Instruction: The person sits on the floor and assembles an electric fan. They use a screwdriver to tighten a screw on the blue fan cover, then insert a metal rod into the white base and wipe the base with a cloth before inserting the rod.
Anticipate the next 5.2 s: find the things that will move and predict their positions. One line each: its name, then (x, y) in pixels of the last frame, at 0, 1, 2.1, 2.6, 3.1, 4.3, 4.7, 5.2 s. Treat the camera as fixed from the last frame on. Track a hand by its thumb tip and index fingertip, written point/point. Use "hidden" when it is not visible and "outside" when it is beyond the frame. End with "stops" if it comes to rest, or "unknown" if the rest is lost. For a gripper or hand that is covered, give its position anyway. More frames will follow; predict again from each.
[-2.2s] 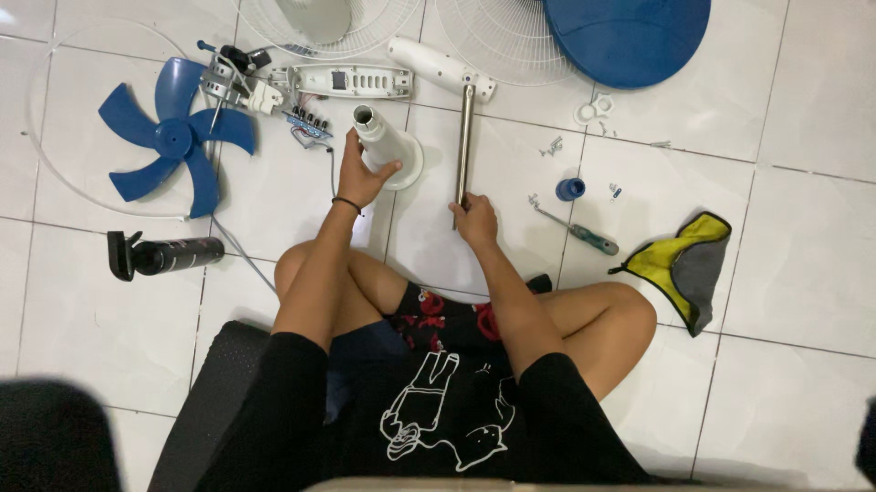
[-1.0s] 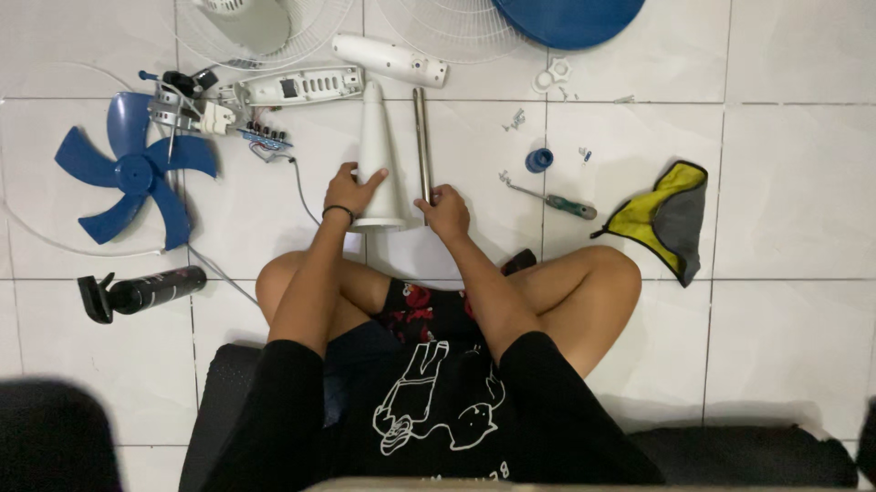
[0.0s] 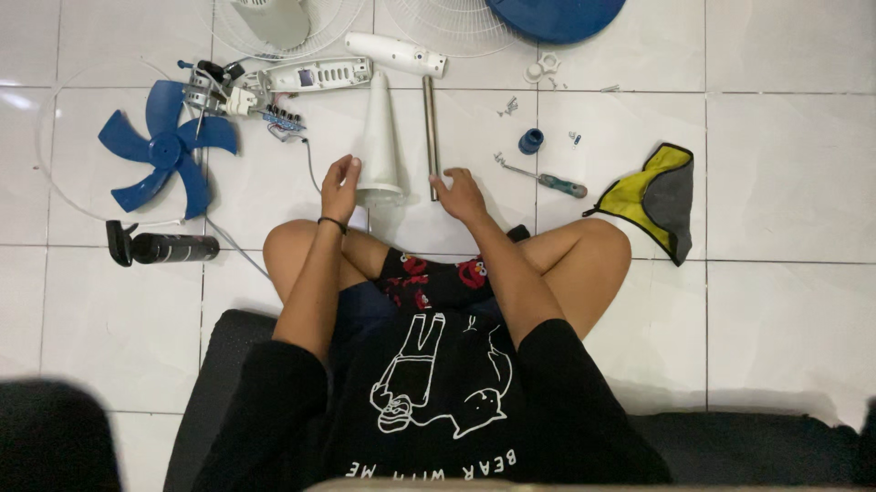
metal rod: (431, 138) (431, 138) (431, 138) (432, 137) (438, 135) (439, 107) (427, 123) (427, 111)
yellow and gray cloth: (653, 200) (653, 200) (653, 200) (673, 176) (695, 173) (401, 178) (396, 177) (409, 150)
left hand: (356, 160)/(351, 156) (17, 194)/(70, 163) (442, 200)/(433, 184) (455, 188)/(437, 163) (441, 168)/(429, 160) (396, 190)/(413, 182) (403, 183)/(415, 188) (411, 183)/(407, 192)
right hand: (432, 178)/(445, 174) (787, 123)/(739, 86) (636, 239)/(655, 219) (650, 205)/(675, 193) (749, 177)/(754, 173) (407, 178)/(400, 178) (409, 150)/(408, 176) (413, 116)/(409, 144)

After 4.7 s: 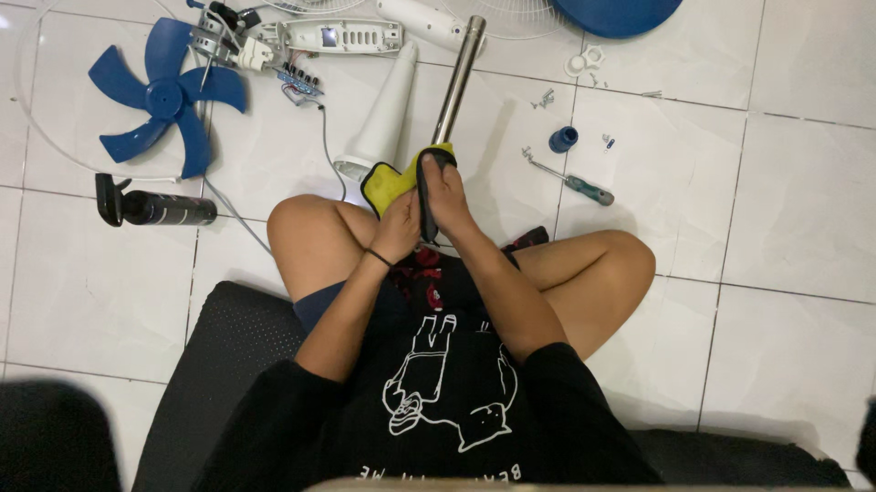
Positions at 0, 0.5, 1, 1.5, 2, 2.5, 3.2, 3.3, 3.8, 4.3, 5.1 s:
metal rod: (446, 123) (447, 109) (435, 180) (440, 179) (451, 166) (455, 101) (396, 124) (395, 124) (371, 130) (363, 129) (364, 146)
yellow and gray cloth: (411, 184) (427, 156) (450, 132) (458, 115) (451, 134) (428, 143) (418, 137) (416, 146) (410, 208) (422, 231) (422, 235)
left hand: (417, 192)/(428, 196) (426, 193)/(420, 200) (418, 234)/(410, 238) (389, 230)/(417, 252) (407, 222)/(436, 239) (417, 181)/(428, 206) (371, 76)/(387, 78) (372, 79)/(390, 82) (314, 48)/(342, 57) (267, 38)/(306, 44) (275, 70)/(315, 75)
right hand: (427, 157)/(423, 183) (436, 118)/(427, 147) (466, 85)/(452, 110) (511, 84)/(477, 79) (497, 101)/(463, 104) (446, 111)/(433, 129) (402, 151)/(412, 122) (402, 145)/(414, 118) (396, 181)/(405, 183) (430, 192)/(413, 195) (426, 218)/(414, 214)

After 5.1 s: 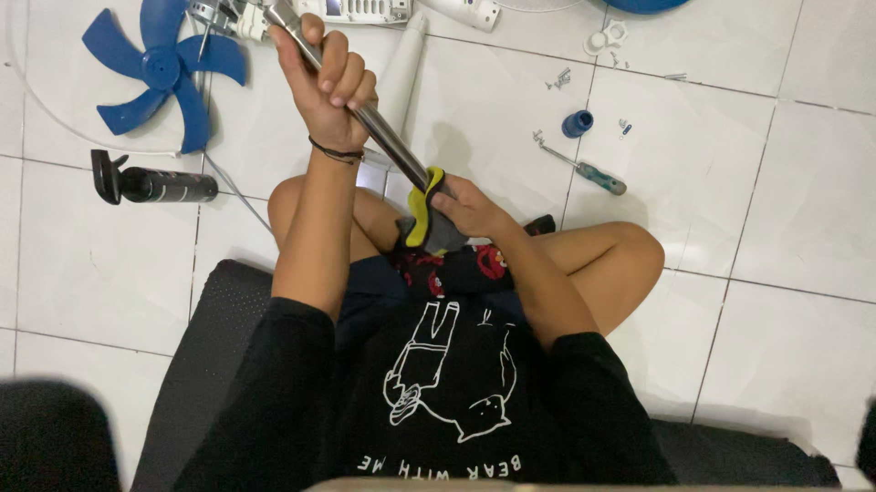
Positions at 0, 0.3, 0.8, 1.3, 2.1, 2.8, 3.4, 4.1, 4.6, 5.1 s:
white conical fan column: (394, 93) (394, 93) (394, 93) (394, 93) (394, 93) (394, 93) (394, 93) (405, 71) (388, 63) (374, 70)
metal rod: (370, 119) (378, 126) (415, 163) (489, 126) (489, 114) (412, 191) (475, 107) (505, 59) (479, 38) (481, 97)
yellow and gray cloth: (428, 216) (441, 237) (439, 168) (441, 158) (439, 161) (475, 129) (460, 190) stops
left hand: (272, 35)/(316, 43) (291, 39)/(332, 43) (369, 64)/(391, 79) (426, 185)/(420, 198) (431, 213)/(435, 230) (377, 290)/(378, 309) (419, 202)/(422, 197) (372, 165)/(356, 161) (375, 151)/(362, 153) (374, 157)/(373, 163)
right hand: (433, 200)/(421, 194) (433, 205)/(421, 202) (423, 171)/(442, 156) (453, 122)/(449, 119) (449, 112)/(441, 129) (519, 67)/(496, 81) (469, 153)/(462, 147) (469, 116)/(487, 113) (466, 110)/(493, 115) (476, 165)/(477, 165)

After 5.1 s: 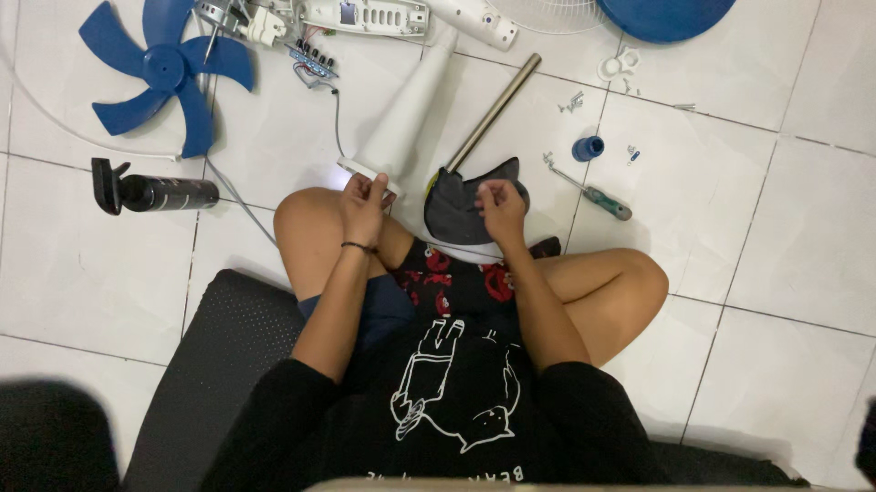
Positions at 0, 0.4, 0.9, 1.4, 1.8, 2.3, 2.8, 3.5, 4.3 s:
white conical fan column: (407, 109) (468, 139) (444, 128) (427, 120) (447, 130) (498, 139) (455, 191) (456, 174) (463, 84)
yellow and gray cloth: (465, 205) (465, 205) (473, 206) (470, 222) (485, 206) (447, 189) (490, 147) (476, 128) (424, 124)
left hand: (383, 174)/(381, 180) (416, 222)/(410, 205) (370, 184)/(368, 165) (373, 188)/(364, 166) (397, 199)/(389, 169) (425, 206)/(431, 197) (415, 248)/(415, 242) (394, 223)/(396, 204) (414, 153)/(416, 158)
right hand: (482, 186)/(483, 185) (462, 162)/(476, 139) (451, 194)/(464, 181) (468, 213)/(468, 215) (526, 204)/(511, 186) (436, 196)/(443, 177) (512, 127)/(505, 125) (489, 126)/(489, 114) (408, 111)/(414, 104)

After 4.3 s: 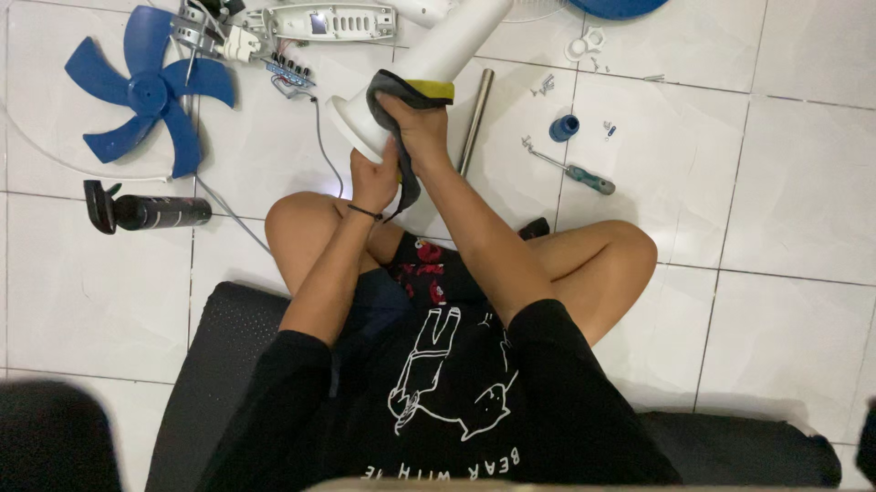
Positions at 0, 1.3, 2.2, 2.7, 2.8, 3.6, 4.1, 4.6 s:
white conical fan column: (430, 63) (407, 105) (383, 77) (410, 94) (410, 91) (399, 102) (385, 100) (419, 114)
yellow and gray cloth: (400, 109) (421, 73) (436, 121) (422, 130) (426, 128) (429, 92) (406, 94) (430, 129)
left hand: (393, 141)/(396, 145) (369, 174)/(367, 153) (336, 152)/(353, 136) (343, 145)/(364, 140) (343, 142)/(362, 134) (350, 152)/(360, 146) (344, 160)/(353, 162) (357, 168)/(366, 174)
right hand: (382, 98)/(388, 92) (437, 73)/(429, 56) (378, 177)/(388, 127) (436, 131)/(426, 103) (447, 121)/(434, 86) (414, 128)/(406, 78) (400, 112)/(385, 67) (368, 168)/(352, 134)

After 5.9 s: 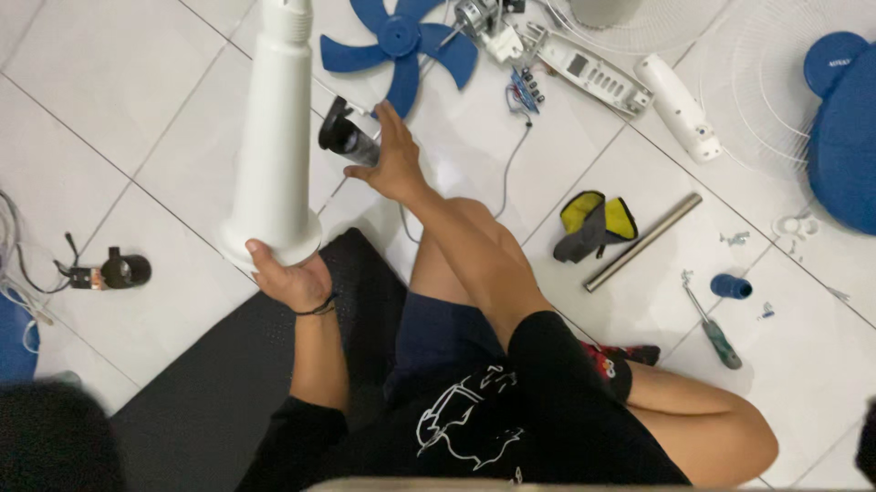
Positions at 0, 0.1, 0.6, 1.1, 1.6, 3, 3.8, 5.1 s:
white conical fan column: (279, 137) (250, 138) (308, 127) (649, 148) (752, 146) (807, 141) (816, 102) (756, 131)
black spray bottle: (355, 138) (348, 133) (424, 160) (668, 288) (688, 334) (713, 342) (727, 325) (734, 309)
left hand: (249, 246)/(247, 212) (229, 254)/(225, 222) (268, 225)/(269, 200) (563, 173)/(562, 157) (665, 165)/(666, 155) (698, 164)/(703, 148) (702, 137)/(706, 114) (671, 175)/(669, 138)
right hand: (348, 173)/(381, 106) (330, 169)/(360, 105) (420, 164)/(434, 125) (662, 293)/(677, 267) (690, 317)/(692, 320) (741, 312)/(745, 303) (773, 291)/(772, 286) (743, 293)/(751, 286)

